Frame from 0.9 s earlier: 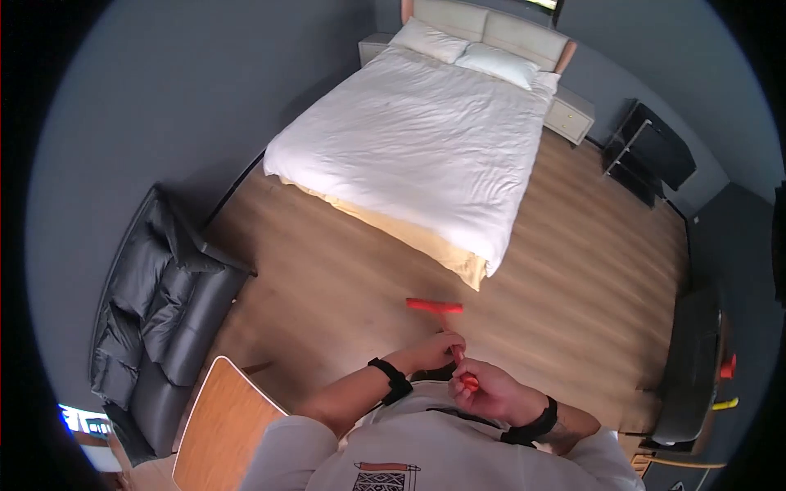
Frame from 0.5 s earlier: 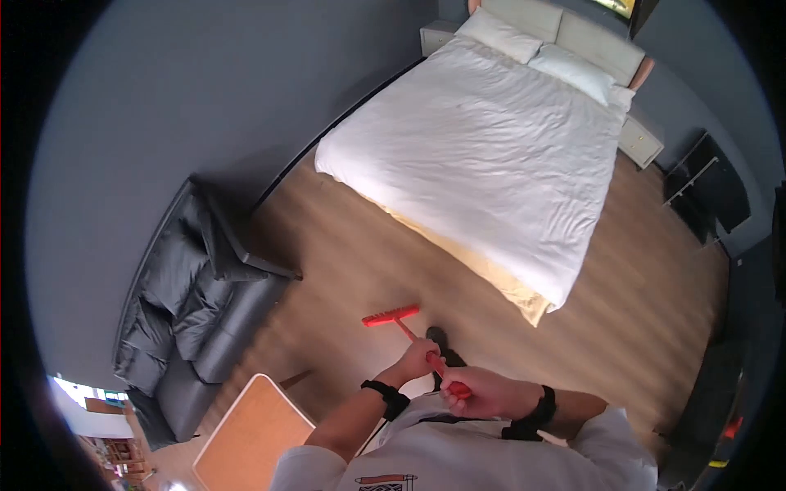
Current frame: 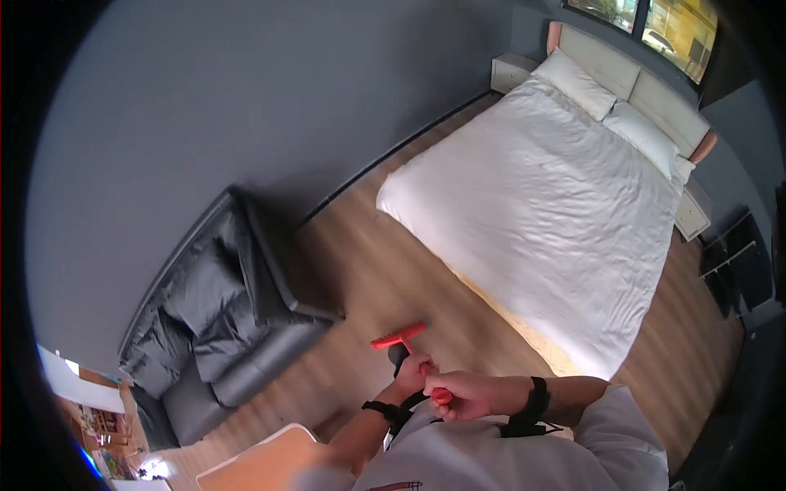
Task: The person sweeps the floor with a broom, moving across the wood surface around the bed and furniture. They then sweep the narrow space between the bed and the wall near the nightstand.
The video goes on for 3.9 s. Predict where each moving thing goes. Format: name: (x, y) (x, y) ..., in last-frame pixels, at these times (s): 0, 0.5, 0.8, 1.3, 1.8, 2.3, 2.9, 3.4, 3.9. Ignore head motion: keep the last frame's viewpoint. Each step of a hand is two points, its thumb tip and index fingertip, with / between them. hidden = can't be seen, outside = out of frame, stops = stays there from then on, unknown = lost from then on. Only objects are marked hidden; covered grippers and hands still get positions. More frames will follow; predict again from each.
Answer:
red broom: (409, 349) (334, 207) (336, 154) (343, 96) (369, 70) (421, 50) (458, 35) (483, 34) (501, 32)
left hand: (436, 369)/(431, 367) (363, 245)/(359, 243) (353, 194)/(348, 193) (347, 116)/(347, 117) (372, 89)/(371, 91) (421, 67)/(415, 66) (458, 51)/(454, 50) (482, 49)/(478, 47) (499, 44)/(495, 42)
right hand: (425, 393)/(440, 394) (335, 229)/(347, 230) (324, 152)/(334, 152) (326, 92)/(332, 93) (350, 67)/(353, 67) (399, 43)/(401, 45) (441, 32)/(440, 33) (473, 30)/(473, 31) (487, 29)/(486, 31)

